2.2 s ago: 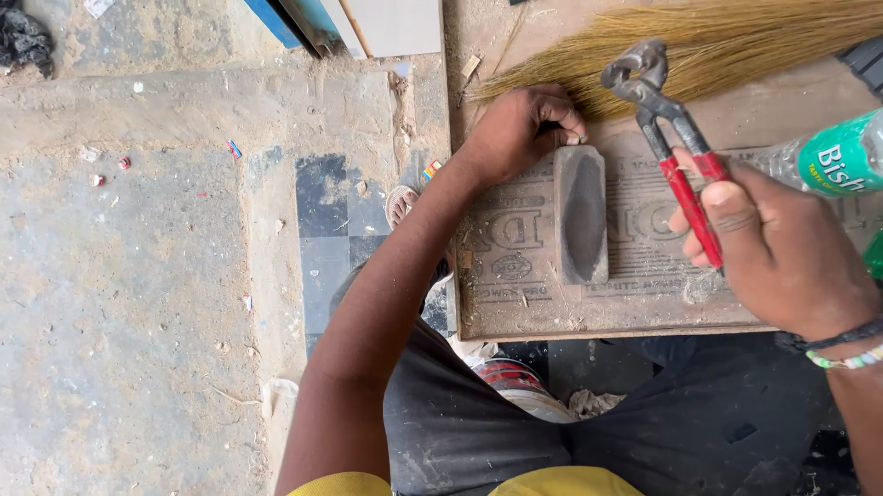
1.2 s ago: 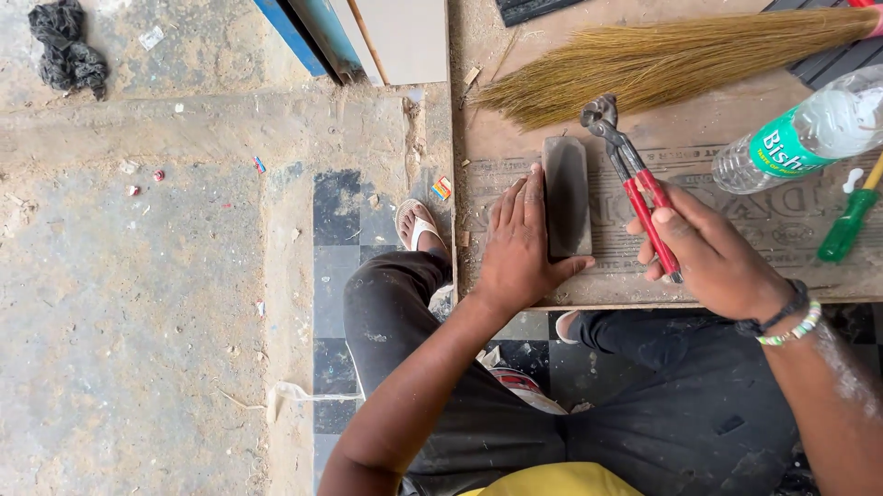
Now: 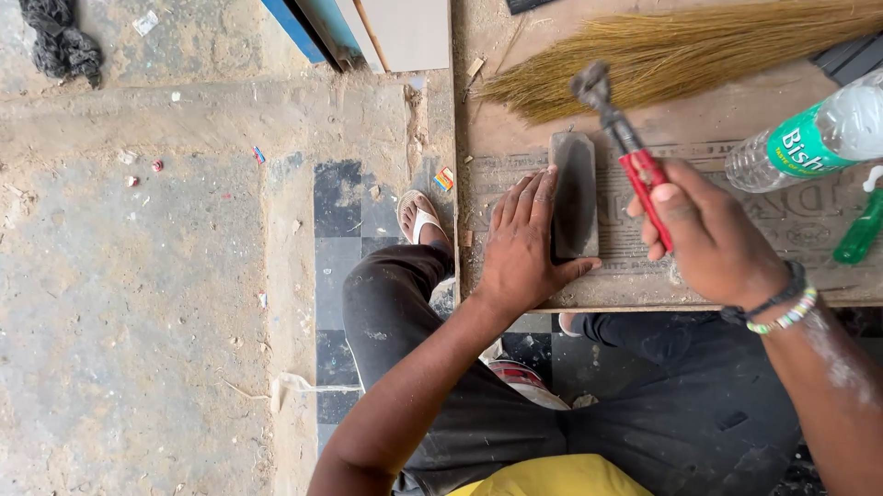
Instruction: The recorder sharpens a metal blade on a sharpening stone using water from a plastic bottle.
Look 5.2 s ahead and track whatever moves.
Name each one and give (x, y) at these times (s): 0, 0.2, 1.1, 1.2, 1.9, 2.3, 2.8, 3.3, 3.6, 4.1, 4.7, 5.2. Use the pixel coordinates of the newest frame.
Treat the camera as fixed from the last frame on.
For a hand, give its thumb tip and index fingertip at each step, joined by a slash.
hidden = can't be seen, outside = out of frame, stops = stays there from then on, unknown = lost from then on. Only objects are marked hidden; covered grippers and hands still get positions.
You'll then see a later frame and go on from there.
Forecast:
red-handled pincers: (628, 149) (640, 144) outside outside outside outside outside outside outside hidden hidden hidden
chisel with blue and red handle: hidden hidden hidden outside outside outside (761, 231) (651, 289) (647, 256) (739, 265) (743, 262) (741, 245)
plastic water bottle with green label: (807, 141) (807, 141) (807, 141) (807, 141) (807, 141) (807, 141) (807, 141) (807, 141) outside hidden hidden hidden
left hand: (599, 269)/(544, 167) (601, 268)/(542, 165) (607, 261)/(551, 153) (609, 259)/(556, 150) (611, 247)/(560, 142) (611, 267)/(553, 148) (628, 332)/(602, 223) (599, 285)/(615, 259) (595, 273)/(610, 241) (662, 262)/(680, 233) (666, 282)/(644, 187) (657, 346)/(608, 246)
right hand: (671, 186)/(643, 185) (668, 187)/(642, 182) outside outside outside outside (664, 260)/(648, 203) unknown

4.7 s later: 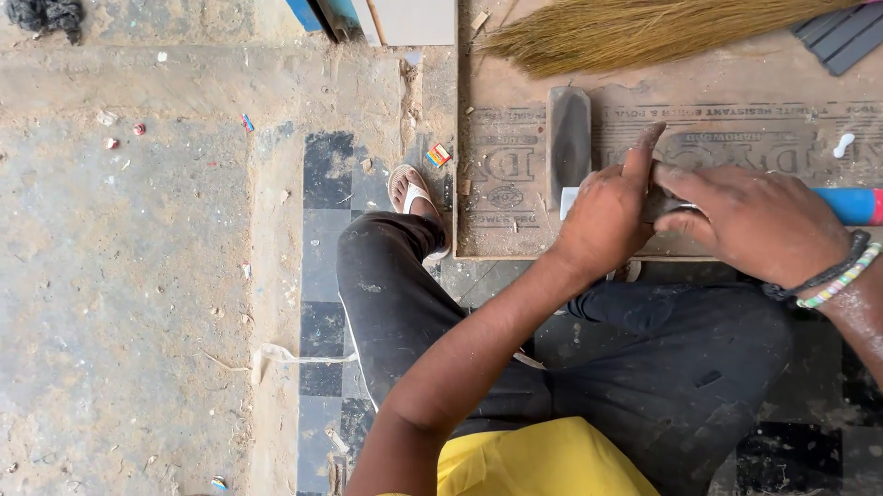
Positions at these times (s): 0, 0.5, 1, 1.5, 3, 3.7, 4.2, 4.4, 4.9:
chisel with blue and red handle: (731, 205) (731, 189) (717, 181) (734, 176) (726, 149) (720, 177) (725, 129) (726, 207) (724, 214)
left hand: (662, 217)/(652, 118) (652, 274)/(613, 177) (631, 260)/(606, 174) (631, 283)/(596, 180) (618, 250)/(579, 136) (617, 262)/(583, 157) (616, 214)/(587, 110) (604, 264)/(584, 159) (615, 275)/(590, 169)
right hand: (667, 225)/(669, 167) (672, 216)/(649, 163) (644, 211)/(614, 170) (619, 206)/(601, 169) (595, 163)/(586, 129) (594, 176)/(584, 143) (597, 130)/(593, 102) (602, 191)/(593, 163) (602, 195)/(595, 160)

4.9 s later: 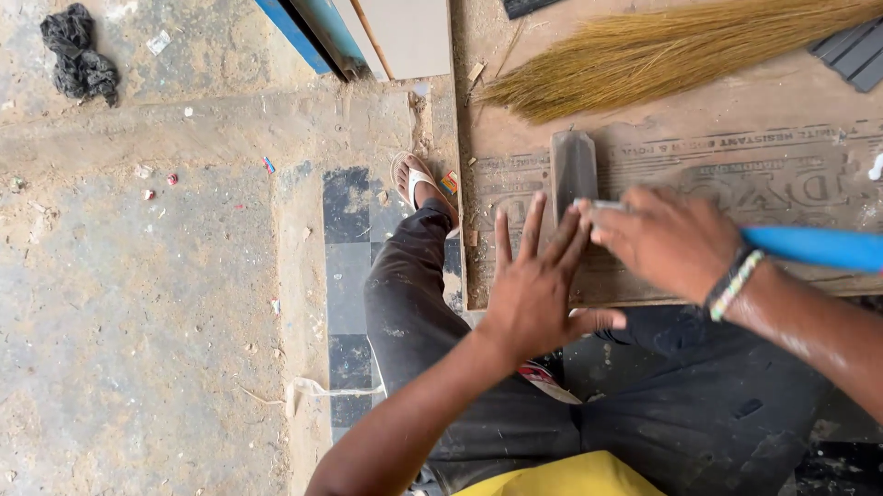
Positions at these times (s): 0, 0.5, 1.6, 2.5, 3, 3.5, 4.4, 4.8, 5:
chisel with blue and red handle: (738, 234) (727, 189) outside outside (833, 366) (819, 374) (798, 374) stops
plastic water bottle with green label: hidden hidden outside (711, 113) (498, 187) (505, 188) stops
left hand: (626, 316)/(587, 206) (626, 282)/(577, 175) outside (658, 163)/(696, 63) (483, 216)/(492, 148) (484, 220)/(503, 156) (483, 215)/(513, 154) (483, 208)/(516, 154) (484, 208)/(517, 153)
right hand: (605, 225)/(593, 188) (596, 204)/(586, 171) outside outside outside outside/(868, 280) (863, 337)/(831, 278) (857, 338)/(824, 281) (859, 342)/(823, 287)

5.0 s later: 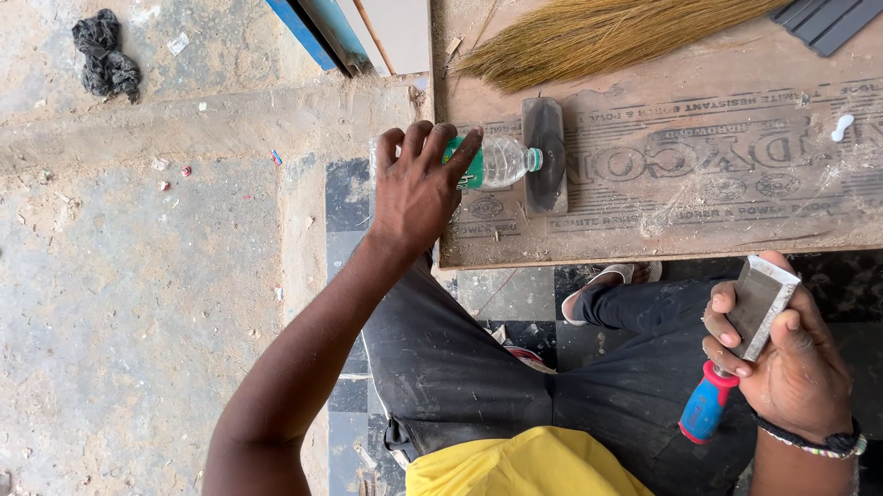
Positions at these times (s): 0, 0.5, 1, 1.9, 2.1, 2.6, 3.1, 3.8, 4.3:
chisel with blue and red handle: (734, 353) (761, 350) (827, 382) (699, 195) (691, 211) (697, 188) (695, 174) (709, 163) (698, 210)
plastic water bottle with green label: (469, 161) (697, 50) (873, 30) (829, 75) stops
left hand: (450, 184)/(477, 130) (714, 121)/(664, 29) (864, 96)/(819, 19) (582, 278)/(551, 194) (582, 297)/(547, 201) (586, 282)/(550, 175) (587, 279)/(556, 170) (601, 277)/(557, 163) (590, 296)/(553, 182)
right hand: (794, 316)/(764, 264) (831, 323)/(812, 270) outside (574, 212)/(560, 185) (565, 223)/(550, 192) (569, 200)/(561, 170) (570, 190)/(565, 165) (579, 181)/(568, 157) (572, 206)/(561, 179)

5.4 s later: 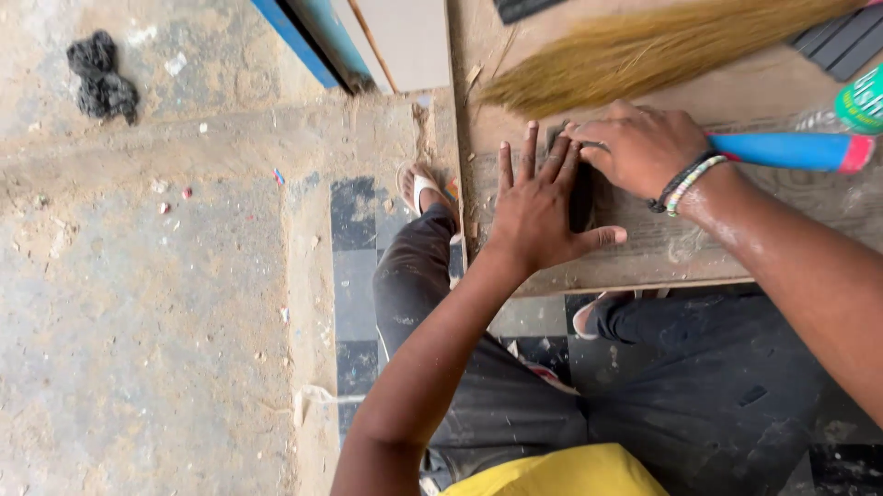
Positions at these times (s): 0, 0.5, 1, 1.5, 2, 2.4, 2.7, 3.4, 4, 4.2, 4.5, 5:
chisel with blue and red handle: (717, 145) (711, 151) (723, 162) (715, 217) (729, 218) (729, 209) (718, 169) (744, 239) (753, 148) (747, 197) (732, 149) (736, 166)
left hand: (626, 255)/(573, 142) (620, 268)/(570, 154) (612, 282)/(569, 167) (610, 306)/(566, 198) (628, 308)/(575, 194) (626, 304)/(572, 190) (624, 260)/(573, 150) (630, 340)/(578, 205) (675, 251)/(595, 129) (651, 293)/(588, 170) (662, 260)/(604, 134) (644, 265)/(600, 149)
right hand: (590, 170)/(580, 147) (582, 175)/(570, 149) (587, 188)/(571, 160) (583, 216)/(572, 190) (597, 218)/(583, 190) (595, 211)/(581, 184) (589, 171)/(576, 148) (603, 226)/(594, 201) (618, 151)/(611, 132) (615, 193)/(605, 175) (611, 144)/(596, 127) (610, 159)/(600, 147)

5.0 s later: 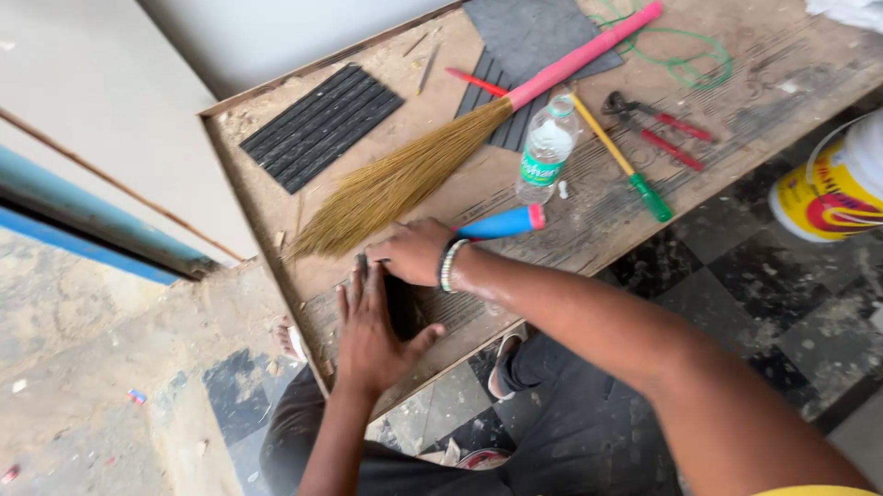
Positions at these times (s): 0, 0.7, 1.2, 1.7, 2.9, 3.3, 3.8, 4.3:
chisel with blue and red handle: (462, 237) (510, 288) (463, 271) (462, 261) (443, 209) (453, 224) (456, 235) (476, 239)
left hand: (444, 333)/(366, 268) (490, 412)/(401, 331) (411, 324)/(373, 306) unknown
right hand: (388, 268)/(378, 263) (427, 326)/(408, 312) (390, 308)/(378, 302) (389, 294)/(375, 287) (379, 252)/(370, 248) (383, 258)/(376, 252) (387, 268)/(377, 264) (408, 295)/(394, 285)

